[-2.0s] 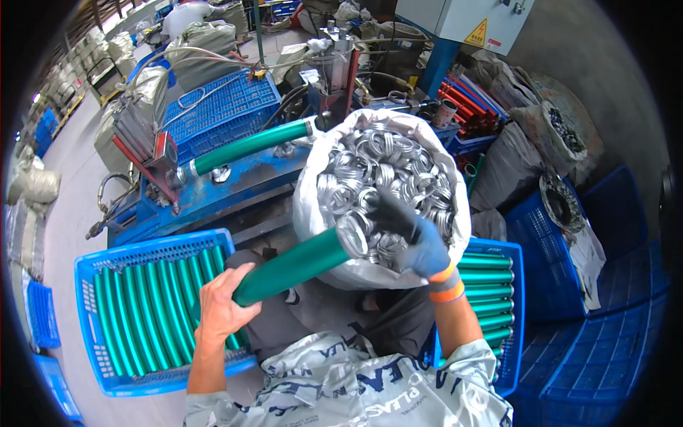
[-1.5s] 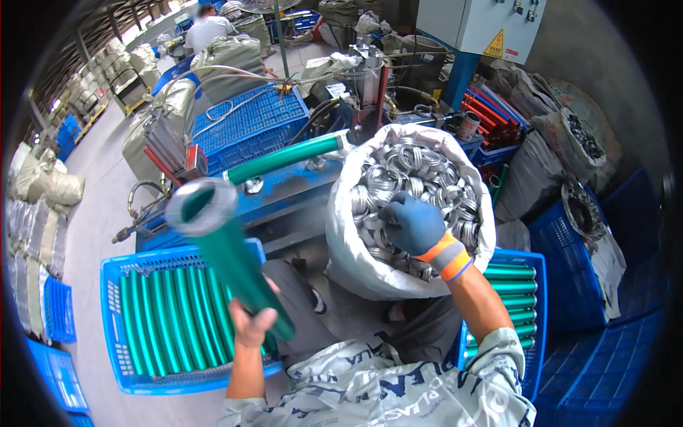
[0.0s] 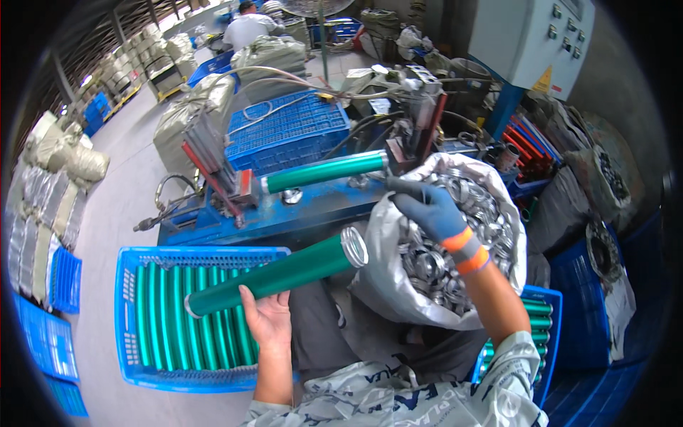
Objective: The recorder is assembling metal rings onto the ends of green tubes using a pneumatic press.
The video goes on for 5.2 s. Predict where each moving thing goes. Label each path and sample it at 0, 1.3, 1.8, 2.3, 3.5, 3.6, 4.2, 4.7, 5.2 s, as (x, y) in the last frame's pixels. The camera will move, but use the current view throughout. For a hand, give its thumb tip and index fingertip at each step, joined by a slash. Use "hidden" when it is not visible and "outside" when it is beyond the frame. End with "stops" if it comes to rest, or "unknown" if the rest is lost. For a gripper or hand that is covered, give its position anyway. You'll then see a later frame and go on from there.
green metal tube: (324, 170) (590, 175) (600, 246) (549, 391) (506, 378) (501, 374) (493, 374) (505, 369) hidden
green metal tube: (275, 278) (321, 154) (324, 166) (343, 172) (323, 172) stops
silver threaded ring: (191, 306) (249, 172) (260, 183) hidden hidden hidden hidden hidden hidden
silver threaded ring: (354, 247) (398, 154) (384, 161) hidden hidden hidden hidden hidden hidden
left hand: (242, 289)/(260, 269) (324, 160)/(321, 160) (321, 164)/(323, 175) (350, 174)/(347, 186) (284, 320)/(273, 319) (279, 323)/(267, 323) (286, 321)/(273, 315) (319, 311)/(311, 301) (281, 330)/(261, 322)
right hand: (394, 204)/(389, 186) (572, 229)/(560, 192) (584, 295)/(578, 258) (538, 390)/(543, 386) (527, 365)/(540, 366) (527, 362)/(542, 363) (546, 352)/(542, 357) (529, 341)/(552, 340) (534, 321)/(545, 314)

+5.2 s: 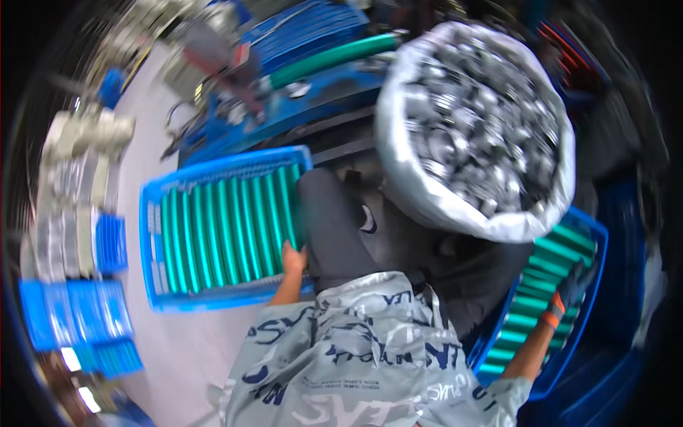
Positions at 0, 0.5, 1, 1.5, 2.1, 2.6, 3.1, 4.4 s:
green metal tube: (288, 208) (283, 201) (298, 185) (329, 184) (333, 185) (327, 192) (302, 156) (295, 173)
silver threaded ring: hidden hidden hidden (486, 179) (455, 164) (440, 162) (318, 95) (165, 186)
left hand: (305, 246)/(285, 239) (308, 240)/(292, 240) (296, 203)/(279, 177) (317, 209)/(307, 166) (306, 203)/(312, 160) (309, 212)/(314, 168) (304, 213)/(290, 165) (263, 177)/(283, 153)
right hand: (579, 265)/(592, 260) (477, 167)/(469, 129) (507, 177)/(507, 167) (510, 178)/(490, 151) (446, 193)/(460, 131) (446, 192)/(446, 129) (458, 156)/(464, 115) (440, 203)/(452, 135)

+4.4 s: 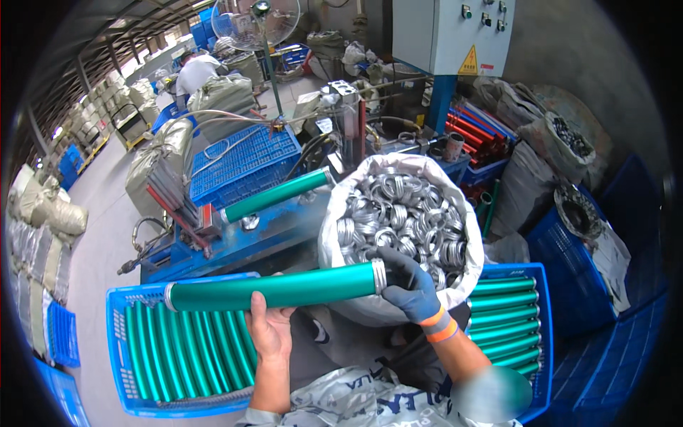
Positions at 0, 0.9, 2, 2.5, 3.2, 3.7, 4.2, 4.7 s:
green metal tube: (276, 194) (276, 194) (276, 194) (276, 194) (267, 196) (228, 143) (495, 146) (508, 190)
green metal tube: (275, 290) (279, 285) (280, 285) (233, 269) (195, 298) (188, 287) (264, 182) (272, 192)
silver threaded ring: (223, 216) (223, 216) (223, 216) (223, 216) (222, 217) (177, 124) (468, 16) (508, 70)
silver threaded ring: (328, 176) (328, 176) (328, 176) (323, 175) (319, 174) (356, 202) (430, 261) (437, 299)
silver threaded ring: (170, 297) (191, 282) (201, 280) (138, 275) (101, 278) (115, 284) (197, 190) (216, 202)
silver threaded ring: (379, 275) (384, 267) (379, 263) (301, 234) (271, 267) (256, 255) (330, 164) (329, 174)
left hand: (255, 294)/(265, 276) (262, 296)/(269, 273) (264, 295)/(274, 275) (213, 287)/(233, 271) (201, 314)/(207, 307) (176, 310)/(186, 296) (262, 185)/(263, 185) (269, 190)/(272, 197)
right hand: (382, 295)/(382, 249) (365, 285)/(377, 234) (362, 276)/(370, 233) (313, 169)/(313, 160) (289, 183)/(289, 181) (275, 169)/(272, 153) (494, 214)/(465, 196) (503, 256)/(470, 249)

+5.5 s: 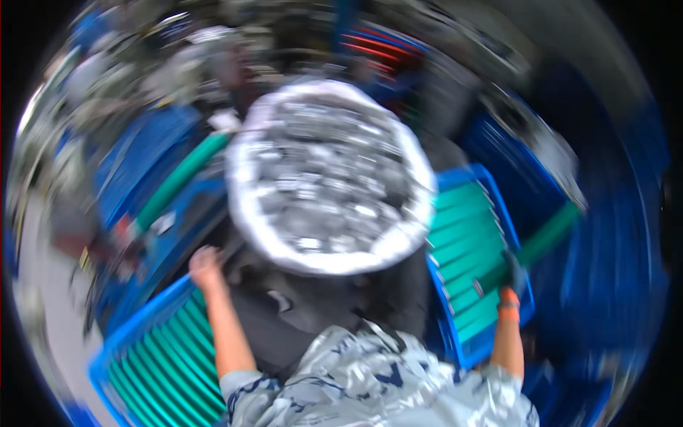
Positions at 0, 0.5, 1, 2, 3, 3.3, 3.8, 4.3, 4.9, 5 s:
green metal tube: (530, 251) (471, 304) (482, 300) hidden hidden hidden hidden hidden hidden hidden
green metal tube: hidden hidden hidden (210, 335) (169, 283) (239, 299) (234, 314) (239, 317) (251, 314) (252, 314)
silver threaded ring: (577, 203) (502, 275) (516, 278) hidden hidden hidden hidden hidden hidden hidden
silver threaded ring: (479, 287) (442, 332) (446, 322) hidden hidden hidden hidden hidden hidden hidden
silver threaded ring: hidden hidden hidden hidden (325, 224) (334, 232) (334, 265) (322, 260) (332, 257) (331, 257)
left hand: (209, 250)/(207, 247) (193, 244)/(189, 240) (202, 242)/(199, 237) (249, 351)/(237, 357) (186, 330)/(152, 311) (232, 336)/(212, 304) (224, 352)/(207, 315) (232, 353)/(217, 312) (246, 345)/(230, 307) (246, 346)/(230, 309)
right hand: (511, 256)/(513, 252) (476, 304)/(481, 312) (474, 301)/(486, 308) (356, 220)/(345, 194) (354, 204)/(326, 201) (344, 226)/(323, 215) (339, 295)/(316, 250) (333, 292)/(308, 231) (317, 273)/(309, 203) (316, 276)/(308, 206)

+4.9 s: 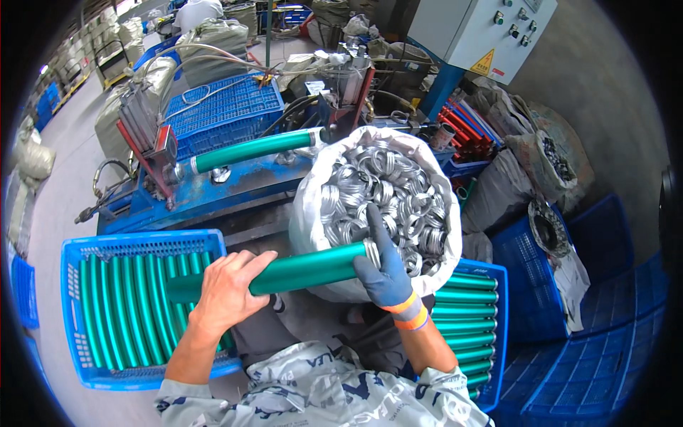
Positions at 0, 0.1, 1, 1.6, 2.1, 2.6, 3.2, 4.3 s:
green metal tube: (253, 148) (253, 148) (253, 148) (253, 148) (253, 148) (253, 148) (240, 150) (531, 218)
green metal tube: (277, 274) (278, 275) (278, 272) (227, 250) (257, 254) (231, 240) (164, 254) (247, 150)
silver threaded ring: (313, 138) (313, 138) (313, 138) (313, 138) (313, 138) (313, 138) (300, 136) (431, 289)
silver threaded ring: (371, 255) (370, 256) (359, 253) (101, 229) (138, 254) (134, 251) (101, 286) (185, 167)
silver threaded ring: hidden hidden hidden (406, 238) (378, 245) (336, 219) (197, 191) (301, 129)
left hand: (261, 293)/(271, 255) (261, 295)/(270, 257) (263, 287)/(267, 252) (188, 252)/(211, 225) (230, 255)/(243, 238) (198, 247)/(223, 231) (144, 269)/(158, 257) (244, 144)/(247, 156)
right hand: (355, 261)/(374, 210) (354, 263)/(371, 212) (374, 245)/(389, 200) (428, 243)/(410, 208) (375, 256)/(380, 218) (360, 204)/(350, 185) (263, 143)/(261, 136) (511, 257)/(506, 212)

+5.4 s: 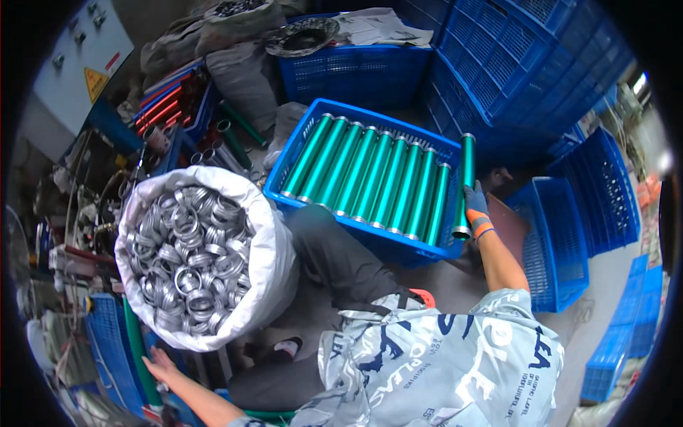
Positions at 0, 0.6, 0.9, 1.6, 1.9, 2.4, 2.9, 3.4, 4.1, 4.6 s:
green metal tube: (466, 186) (437, 200) (442, 201) hidden hidden hidden hidden hidden hidden hidden
silver threaded ring: (468, 137) (447, 157) (453, 156) hidden hidden hidden hidden hidden hidden hidden
silver threaded ring: (461, 233) (427, 246) (432, 244) hidden hidden hidden hidden hidden hidden hidden
silver threaded ring: hidden hidden hidden (123, 307) (123, 307) (123, 307) (123, 307) (123, 307) (124, 301) (96, 305)
left hand: (142, 347)/(149, 344) (178, 382)/(176, 380) (190, 376)/(188, 375) (304, 408)/(303, 422) (242, 405)/(240, 410) (233, 371)/(227, 374) (233, 370)/(229, 371) (233, 370)/(230, 372) (142, 345)/(128, 349) (139, 364)/(123, 367)
right hand: (471, 186)/(482, 181) (428, 225)/(445, 215) (430, 226)/(446, 216) (310, 191)/(301, 161) (222, 266)/(192, 240) (223, 274)/(204, 254) (223, 273)/(206, 253) unknown

